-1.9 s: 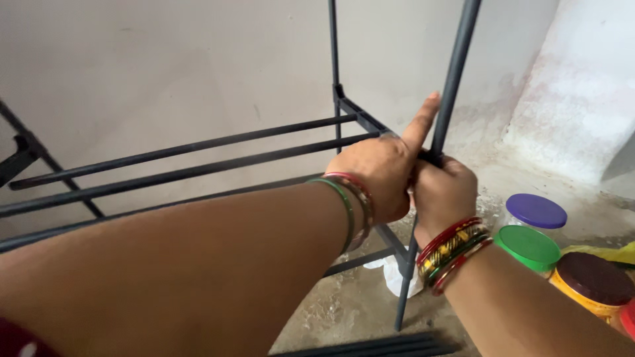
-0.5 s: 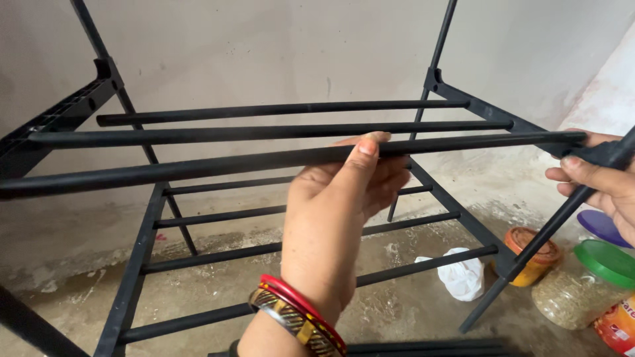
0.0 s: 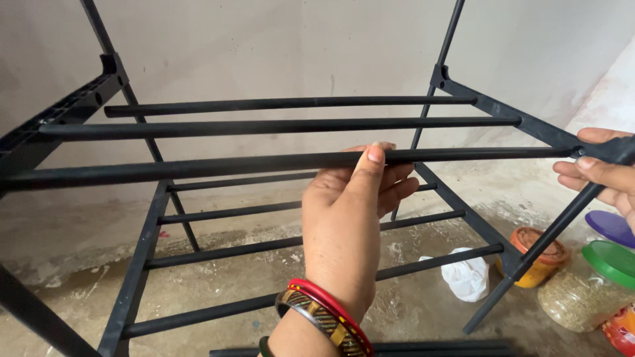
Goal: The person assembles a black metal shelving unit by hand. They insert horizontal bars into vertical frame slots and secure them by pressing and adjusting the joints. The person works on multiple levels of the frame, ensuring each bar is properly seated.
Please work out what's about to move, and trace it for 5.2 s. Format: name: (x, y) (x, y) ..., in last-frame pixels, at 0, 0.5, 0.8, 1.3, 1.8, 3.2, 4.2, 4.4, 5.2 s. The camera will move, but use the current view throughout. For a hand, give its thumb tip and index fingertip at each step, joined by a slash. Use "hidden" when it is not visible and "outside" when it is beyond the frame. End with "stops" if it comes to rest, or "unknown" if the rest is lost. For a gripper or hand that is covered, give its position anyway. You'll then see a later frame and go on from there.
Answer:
black metal rod: (288, 163) (315, 161) (306, 168) (298, 156) (338, 166) (305, 173) (311, 166) (308, 168) (307, 182)
left hand: (372, 149)/(391, 155) (373, 145)/(391, 151) (383, 146)/(398, 151) (386, 131)/(431, 137) (385, 140)/(424, 141) (357, 133)/(401, 173) (368, 107)/(419, 148) (368, 109)/(392, 147) outside
right hand: (586, 164)/(589, 141) (577, 156)/(573, 142) (574, 155)/(573, 137) (570, 162)/(577, 140) (575, 144)/(567, 132) (584, 162)/(544, 152) unknown

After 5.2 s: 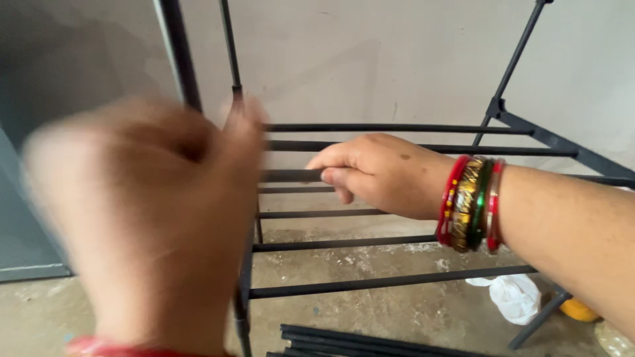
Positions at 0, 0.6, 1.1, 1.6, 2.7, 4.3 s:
black metal rod: (417, 178) (411, 173) (416, 167) (414, 167) (420, 169) (421, 155)
black shelving unit frame: (377, 212) (378, 206) (366, 207) (350, 207) (379, 201) (422, 203)
left hand: (249, 134)/(227, 158) (260, 143)/(245, 139) (255, 148)/(247, 140) (253, 146)/(248, 138) (261, 146)/(218, 118) (444, 157)/(412, 157)
right hand: (317, 171)/(309, 171) (331, 174)/(319, 177) (331, 171)/(318, 164) (333, 180)/(323, 161) (370, 179)/(358, 159) outside

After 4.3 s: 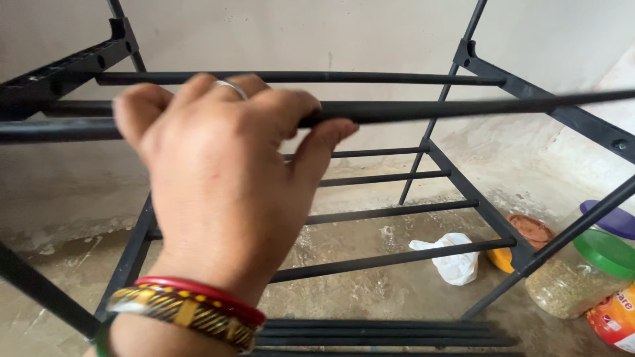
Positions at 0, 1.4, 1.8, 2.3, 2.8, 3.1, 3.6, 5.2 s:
black metal rod: (322, 112) (300, 129) (296, 138) (301, 143) (292, 136) (303, 137) (301, 141) (316, 134)
black shelving unit frame: (327, 182) (335, 173) (363, 172) (375, 168) (366, 171) (369, 171) (382, 170) (363, 170)
left hand: (353, 112)/(311, 115) (349, 128)/(320, 136) (368, 137)/(338, 149) (380, 130)/(352, 145) (370, 137)/(339, 157) (371, 138)/(343, 152) (379, 130)/(351, 150) (371, 135)/(339, 145)
right hand: outside/(597, 126) (589, 113)/(571, 137) (587, 120)/(566, 146) (587, 117)/(558, 141) (587, 121)/(561, 143) (585, 127)/(559, 149) (575, 127)/(550, 147) (551, 140)/(537, 158)

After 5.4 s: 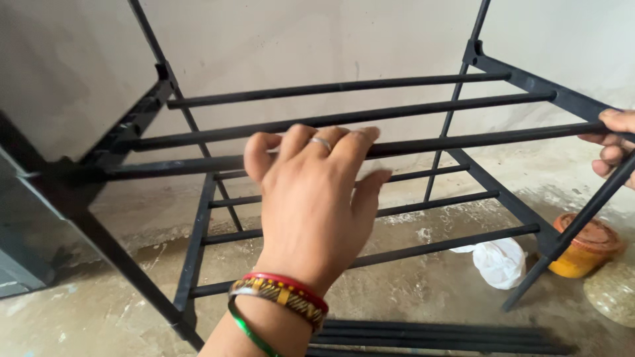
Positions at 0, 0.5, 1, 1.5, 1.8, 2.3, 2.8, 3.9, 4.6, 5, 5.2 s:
black metal rod: (352, 152) (367, 148) (367, 148) (344, 145) (329, 144) (330, 150) (319, 152) (320, 153) (328, 149) stops
black shelving unit frame: (397, 178) (347, 186) (318, 199) (285, 200) (267, 202) (271, 203) (276, 237) (269, 238) (284, 237) (282, 209) (282, 209)
left hand: (382, 166)/(374, 142) (104, 173)/(32, 129) (93, 154)/(87, 150) (88, 148)/(88, 149) (93, 148)/(95, 151) (91, 147)/(88, 148) (86, 151)/(89, 150) (90, 151)/(87, 150) (89, 148)/(72, 148) (90, 168)/(84, 136) (308, 163)/(349, 125)
right hand: (604, 123)/(594, 144) (573, 132)/(570, 145) (439, 149)/(443, 77) (167, 168)/(181, 188) (173, 180)/(166, 164) (169, 179)/(178, 188) (154, 186)/(172, 187) (171, 181)/(177, 165) (176, 196)/(183, 149) (410, 159)/(408, 108) (589, 124)/(599, 102)

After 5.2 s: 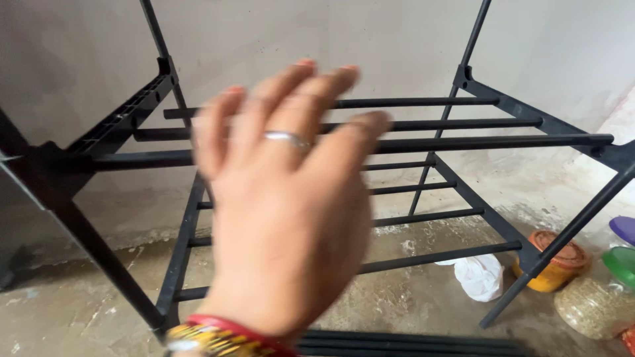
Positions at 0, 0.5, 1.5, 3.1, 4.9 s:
black metal rod: (352, 149) (340, 147) (337, 151) (330, 149) (170, 155)
black shelving unit frame: (377, 191) (405, 186) (417, 182) (408, 187) (322, 197)
left hand: (329, 155)/(371, 122) (402, 153)/(403, 130) (398, 159)/(417, 150) (385, 161)/(400, 151) (80, 140)/(77, 137)
right hand: (570, 141)/(577, 122) (613, 131)/(584, 161) (621, 130)/(579, 160) (615, 144)/(606, 168) unknown

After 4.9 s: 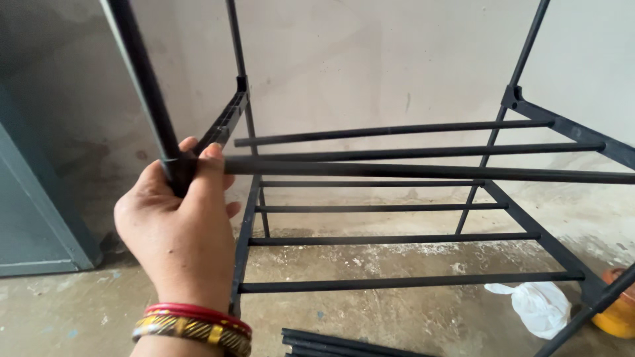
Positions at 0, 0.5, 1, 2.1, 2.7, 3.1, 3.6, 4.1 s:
black metal rod: (412, 153) (412, 153) (412, 153) (315, 136) (365, 132) (460, 134) hidden hidden
black metal rod: (395, 130) (395, 130) (395, 130) hidden hidden (372, 116) (356, 119) (361, 114)
black shelving unit frame: (382, 208) (375, 210) (371, 214) (340, 212) (347, 202) (336, 201) (343, 200) (343, 200)
left hand: (212, 146)/(205, 144) (227, 146)/(217, 152) (115, 92)/(217, 120) (216, 107)/(230, 128) (209, 112)/(224, 131) (209, 116)/(226, 129) (213, 120)/(225, 133) (218, 122)/(234, 126)

